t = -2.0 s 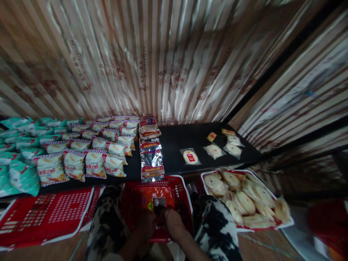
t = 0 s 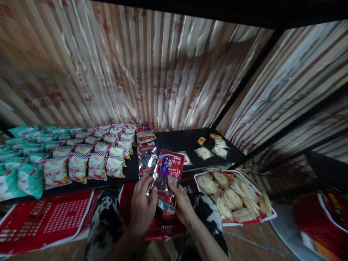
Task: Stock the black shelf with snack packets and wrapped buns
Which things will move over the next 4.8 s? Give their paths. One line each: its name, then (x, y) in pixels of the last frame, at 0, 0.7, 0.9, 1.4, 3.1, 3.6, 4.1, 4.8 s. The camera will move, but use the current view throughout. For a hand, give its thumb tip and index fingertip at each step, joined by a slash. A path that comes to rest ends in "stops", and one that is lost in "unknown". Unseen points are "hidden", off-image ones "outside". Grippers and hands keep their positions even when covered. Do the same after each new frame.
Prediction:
red and silver snack packet: (167, 179) (161, 170) (162, 168) (159, 154) (154, 132) (154, 133) (153, 134) (146, 133)
left hand: (155, 190)/(155, 180) (156, 175)/(155, 173) (156, 172)/(155, 170) (154, 155)/(151, 153) (146, 139)/(146, 132) (142, 143)/(141, 139) (146, 146)/(144, 139) (144, 147)/(146, 138)
right hand: (168, 179)/(163, 179) (164, 168)/(163, 167) (165, 166)/(164, 163) (163, 151)/(164, 147) unknown

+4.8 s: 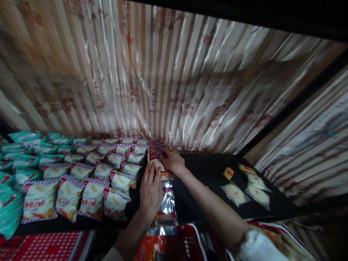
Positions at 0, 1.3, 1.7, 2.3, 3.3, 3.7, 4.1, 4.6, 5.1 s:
red and silver snack packet: (160, 158) (161, 181) (161, 187) (161, 190) (159, 186) (159, 186) (159, 186) (159, 186) hidden
red and silver snack packet: hidden hidden hidden (159, 153) (181, 141) (197, 171) (210, 222) (201, 218) (165, 193)
left hand: (157, 180)/(161, 167) (155, 203)/(162, 188) (154, 215)/(163, 200) (158, 221)/(163, 207) (161, 204)/(165, 189) (165, 204)/(165, 190) (163, 205)/(163, 190) (147, 240)/(148, 222) (153, 226)/(149, 206)
right hand: (161, 156)/(162, 152) (152, 155)/(155, 148) (154, 153)/(156, 147) (165, 161)/(165, 153) (188, 142)/(188, 146) (203, 173)/(200, 165) (212, 221)/(207, 211) (207, 216)/(208, 206) (169, 193)/(177, 176)

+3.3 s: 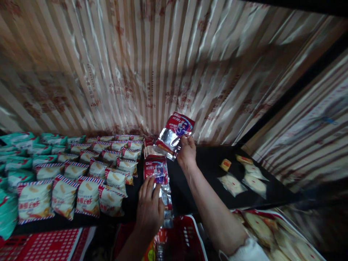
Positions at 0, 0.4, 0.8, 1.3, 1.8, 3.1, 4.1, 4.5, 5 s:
red and silver snack packet: (175, 135) (192, 164) (204, 211) (193, 205) (160, 186) (156, 181) (156, 176) stops
left hand: (157, 198)/(161, 184) (161, 198)/(161, 184) (159, 199)/(158, 185) (143, 234)/(144, 216) (148, 220)/(144, 200) (160, 206)/(164, 189) (168, 189)/(161, 178) stops
right hand: (182, 136)/(183, 139) (199, 165)/(196, 158) (208, 212)/(203, 203) (200, 208)/(202, 198) (164, 188)/(172, 170) (163, 190)/(162, 175) (146, 148)/(147, 145) stops

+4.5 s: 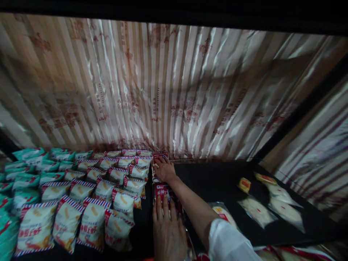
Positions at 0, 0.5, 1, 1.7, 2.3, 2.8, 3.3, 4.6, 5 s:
red and silver snack packet: (160, 162) (160, 162) (160, 162) (162, 162) (170, 158) (186, 161) (180, 200) (166, 198) (164, 182)
left hand: (182, 215)/(173, 200) (181, 216)/(174, 200) (178, 217)/(174, 199) (178, 218)/(174, 199) (179, 220)/(174, 199) (176, 219)/(170, 199) outside/(157, 246) (175, 232)/(171, 210) (174, 228)/(171, 210)
right hand: (155, 165)/(154, 160) (155, 165)/(155, 160) (153, 162)/(155, 157) (164, 160)/(170, 159) (175, 157)/(179, 153) (192, 156)/(195, 150) (188, 193)/(189, 178) (176, 203)/(174, 190) (173, 175)/(168, 170)

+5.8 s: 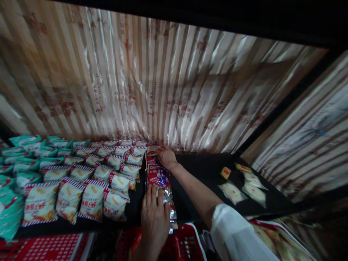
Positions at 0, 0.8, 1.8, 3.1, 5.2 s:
left hand: (163, 203)/(163, 190) (164, 203)/(162, 190) (163, 204)/(159, 190) (164, 203)/(160, 189) outside
right hand: (159, 155)/(155, 155) (163, 155)/(159, 156) (159, 183)/(161, 184) (157, 172)/(154, 164) outside

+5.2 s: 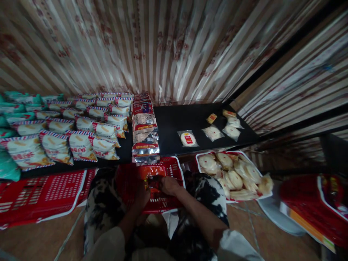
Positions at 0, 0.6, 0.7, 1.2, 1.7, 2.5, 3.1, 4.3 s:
red and silver snack packet: (155, 184) (181, 194) (183, 196) (190, 185) (192, 182) (184, 137) (147, 95) (144, 103)
left hand: (147, 182)/(151, 187) (173, 202)/(170, 190) (179, 205)/(175, 192) (173, 181)/(175, 176) (194, 185)/(196, 179) (138, 136)/(130, 130) (148, 136)/(138, 128) (148, 137)/(140, 128)
right hand: (160, 183)/(159, 184) (182, 182)/(176, 180) (184, 182)/(178, 179) (208, 197)/(196, 182) (212, 205)/(188, 170) (192, 136)/(188, 137) (152, 97)/(153, 93) (145, 100)/(142, 99)

